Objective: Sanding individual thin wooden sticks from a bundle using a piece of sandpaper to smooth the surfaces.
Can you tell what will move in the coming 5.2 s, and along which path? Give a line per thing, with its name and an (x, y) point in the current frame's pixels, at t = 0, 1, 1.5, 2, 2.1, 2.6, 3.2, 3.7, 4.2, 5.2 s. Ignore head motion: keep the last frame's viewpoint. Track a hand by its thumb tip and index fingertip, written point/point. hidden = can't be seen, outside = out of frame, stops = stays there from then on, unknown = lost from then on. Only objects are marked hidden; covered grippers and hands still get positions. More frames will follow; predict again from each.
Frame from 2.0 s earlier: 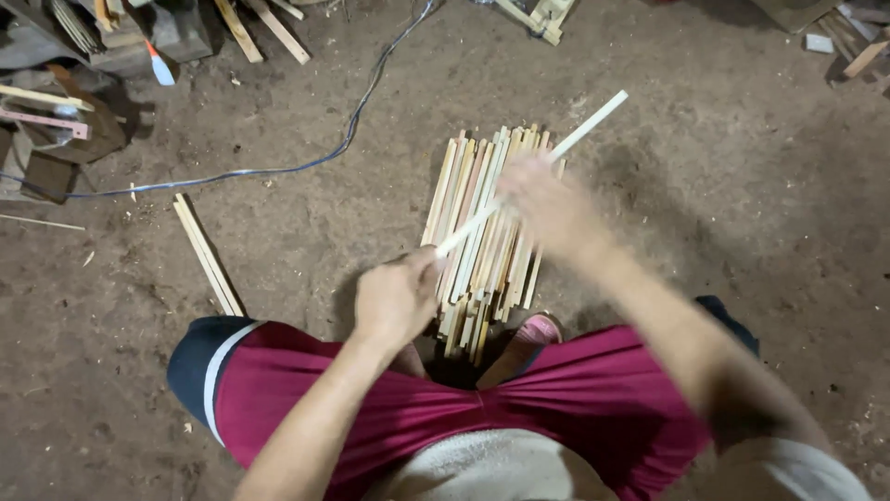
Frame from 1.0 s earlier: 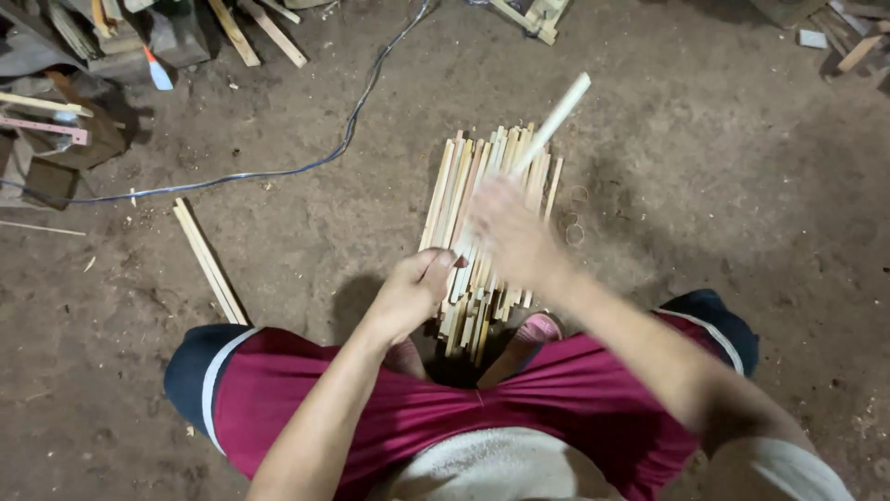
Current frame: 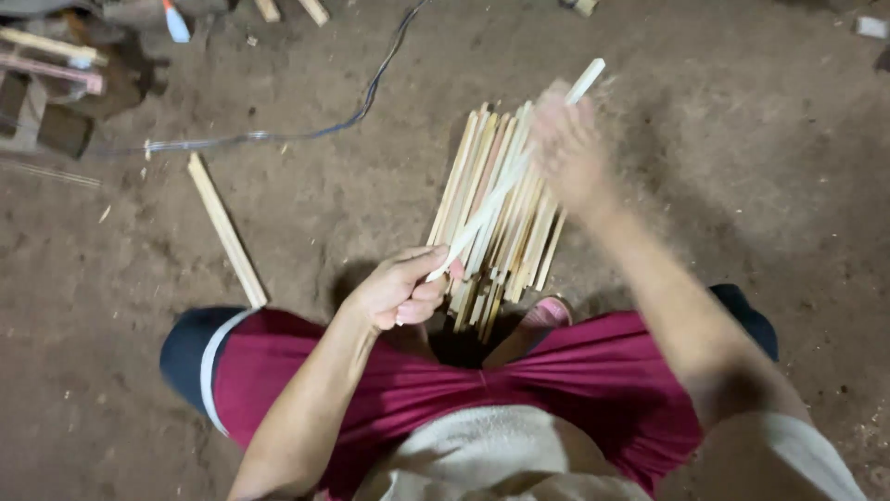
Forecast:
piece of sandpaper: (551, 106) (301, 240) (400, 220) (503, 211) (508, 211) (500, 178) (527, 175) (630, 96) (555, 148) (536, 156)
thin whitish wooden stick: (501, 192) (221, 246) (226, 241) stops
thin tan wooden stick: hidden hidden hidden hidden hidden (526, 178) (537, 167) (528, 193) (500, 182) (485, 131)
left hand: (443, 255)/(452, 276) (246, 290)/(247, 294) (368, 242)/(367, 237) (471, 232)/(455, 232) (457, 241)/(451, 238) (481, 225)/(478, 215) (472, 238)/(468, 238) (451, 259)/(455, 258) (440, 257)/(444, 257) (451, 197)/(456, 204)
right hand: (541, 161)/(529, 126) (294, 230)/(311, 243) (405, 195)/(412, 210) (515, 197)/(512, 207) (519, 198)/(517, 208) (503, 198)/(490, 173) (516, 201)/(497, 179) (602, 125)/(615, 97) (566, 159)/(557, 156) (526, 161)/(533, 165)

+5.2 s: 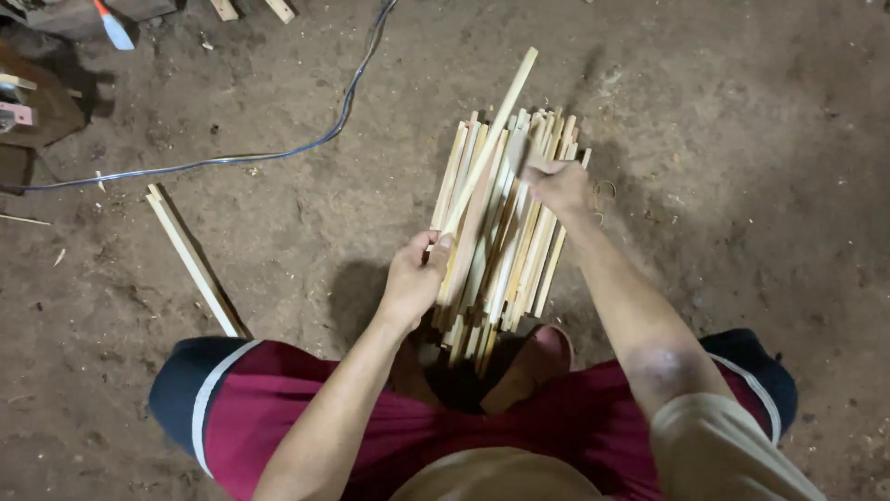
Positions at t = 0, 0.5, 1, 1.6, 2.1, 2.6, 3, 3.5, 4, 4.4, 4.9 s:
piece of sandpaper: (537, 168) (506, 181) (577, 145) (453, 254) (554, 156) (556, 168) (546, 243) (581, 228) (584, 159) (602, 162) (607, 166)
thin tan wooden stick: (480, 163) (494, 202) (500, 272) (500, 244) (506, 257) (507, 284) (412, 288) (479, 234) (490, 312) (513, 290) (510, 271)
left hand: (442, 241)/(449, 245) (444, 275)/(453, 277) (447, 340)/(464, 338) (433, 333)/(445, 361) (449, 359)/(448, 347) (444, 366)/(454, 383) (277, 312)/(405, 316) (454, 271)/(476, 278) (466, 335)/(496, 331) (465, 334)/(481, 329) (458, 327)/(473, 323)
right hand: (525, 175)/(533, 178) (506, 218)/(512, 214) (550, 169)/(530, 166) (465, 289)/(453, 259) (526, 227)/(514, 191) (543, 226)/(528, 195) (524, 252)/(518, 227) (525, 267)/(519, 232) (562, 233)/(543, 177) (560, 207)/(564, 163) (569, 224)/(569, 190)

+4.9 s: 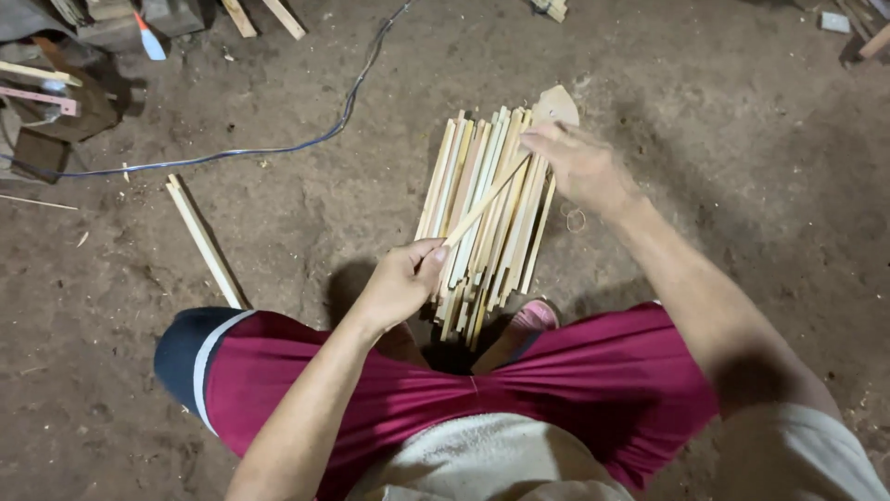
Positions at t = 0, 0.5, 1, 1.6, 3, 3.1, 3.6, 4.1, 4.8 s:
piece of sandpaper: (555, 110) (521, 139) (508, 164) (558, 124) (510, 175) (523, 158) (444, 181) (522, 133) (529, 107)
thin tan wooden stick: (483, 206) (468, 232) (470, 236) (488, 214) (440, 165) (435, 168) (451, 182) (452, 209) (448, 213)
left hand: (440, 255)/(453, 257) (446, 264)/(462, 260) (453, 275)/(450, 289) (451, 273)/(441, 278) (419, 230)/(411, 247) (418, 230)/(411, 244) (423, 243)/(417, 251) (414, 261)/(412, 258) (419, 252)/(417, 253)
right hand: (530, 164)/(527, 132) (491, 199)/(483, 179) (504, 185)/(499, 165) (534, 151)/(537, 141) (506, 178)/(514, 183) (521, 159)/(529, 167) (447, 207)/(432, 187) (501, 160)/(495, 141) (520, 126)/(515, 111)

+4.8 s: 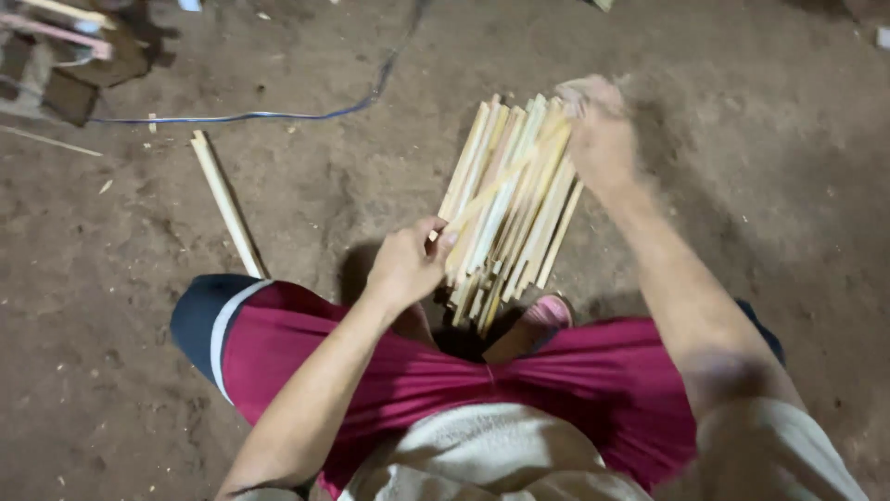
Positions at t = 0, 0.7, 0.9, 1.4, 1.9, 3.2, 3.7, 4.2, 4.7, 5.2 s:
piece of sandpaper: (578, 96) (378, 207) (368, 215) (480, 183) (557, 203) (598, 134) (499, 205) (536, 166) (599, 106) (526, 183)
thin tan wooden stick: (484, 196) (240, 213) (238, 211) (242, 221) stops
thin pale wooden stick: hidden hidden hidden hidden hidden (524, 208) (536, 178) (524, 187) (520, 215) (513, 209)
left hand: (453, 232)/(448, 234) (262, 240)/(250, 243) (254, 249)/(247, 249) (408, 229)/(407, 231) (475, 238)/(473, 234) (479, 256)/(474, 260) (478, 250)/(472, 247) (475, 256)/(467, 268) (476, 245)/(479, 281) (470, 246)/(485, 261)
right hand: (567, 115)/(563, 99) (375, 201)/(387, 213) (365, 207)/(379, 221) (481, 177)/(479, 185) (566, 192)/(558, 203) (570, 165)/(563, 137) (521, 230)/(477, 199) (535, 190)/(505, 175) (583, 131)/(570, 105) (526, 198)/(506, 177)

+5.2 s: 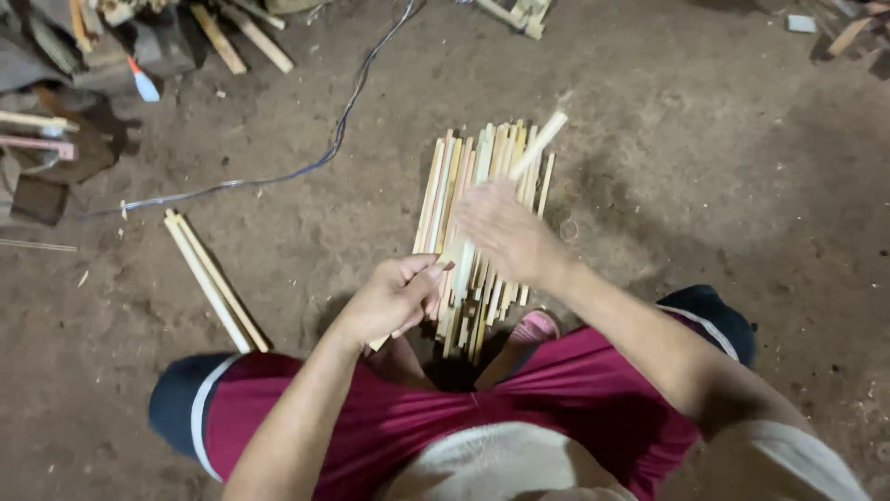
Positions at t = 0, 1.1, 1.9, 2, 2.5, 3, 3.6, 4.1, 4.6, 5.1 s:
piece of sandpaper: (480, 205) (476, 214) (511, 177) (545, 145) (487, 214) (523, 181) (495, 215) (519, 182) (502, 143) (316, 258)
thin pale wooden stick: (469, 231) (474, 228) (468, 228) (467, 226) (457, 235) (459, 239) (472, 232) (471, 244) (452, 243) (231, 259)
left hand: (433, 272)/(451, 283) (452, 263)/(469, 270) (452, 277)/(440, 285) (442, 276)/(431, 277) (432, 275)/(415, 273) (431, 277)/(416, 277) (443, 274)/(433, 270) (440, 268)/(454, 288) (422, 273)/(433, 282) (252, 285)/(254, 291)
right hand: (483, 218)/(460, 202) (462, 246)/(446, 213) (502, 195)/(491, 171) (519, 172)/(512, 157) (485, 224)/(480, 215) (501, 204)/(501, 187) (487, 236)/(482, 221) (493, 215)/(486, 187) (489, 160)/(486, 138) (315, 259)/(328, 266)

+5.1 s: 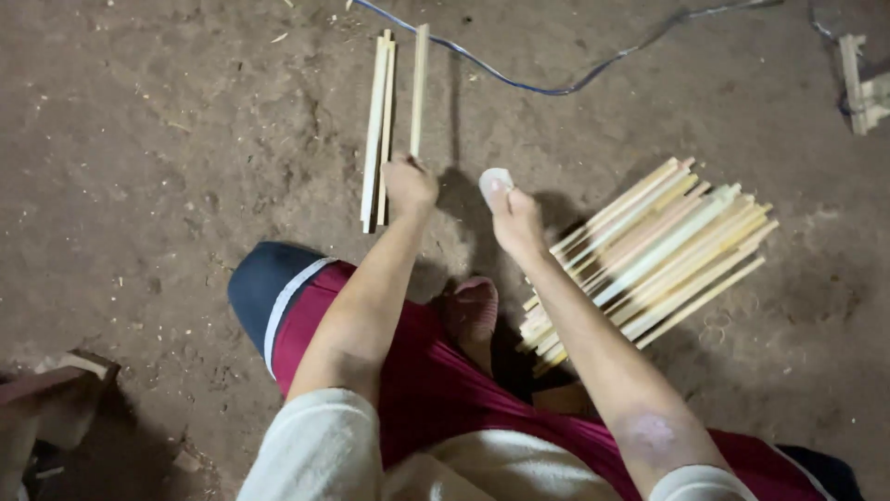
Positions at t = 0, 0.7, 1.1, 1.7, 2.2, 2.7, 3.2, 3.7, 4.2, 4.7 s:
piece of sandpaper: (495, 185) (501, 213) (675, 269) (673, 300) (746, 304) (693, 310) (754, 298) (831, 276) (746, 260) (645, 291)
thin pale wooden stick: (417, 122) (355, 138) (363, 138) stops
thin whitish wooden stick: hidden hidden hidden hidden (720, 283) (679, 305) (712, 264) (723, 218) (700, 286) (721, 287)
left hand: (418, 162)/(415, 167) (395, 166)/(370, 155) (594, 267)/(590, 263) (578, 278)/(578, 277) (604, 314)/(597, 301) (658, 341)/(652, 319) (686, 307)/(677, 303) (641, 279)/(639, 275) (605, 315)/(589, 333) (588, 307)/(572, 297)
right hand: (496, 187)/(496, 199) (503, 198)/(506, 214) (684, 256)/(671, 261) (685, 282)/(667, 288) (759, 297)/(724, 297) (704, 305)/(684, 306) (778, 295)/(757, 289) (796, 260)/(747, 265) (722, 268)/(734, 237) (643, 296)/(644, 268)

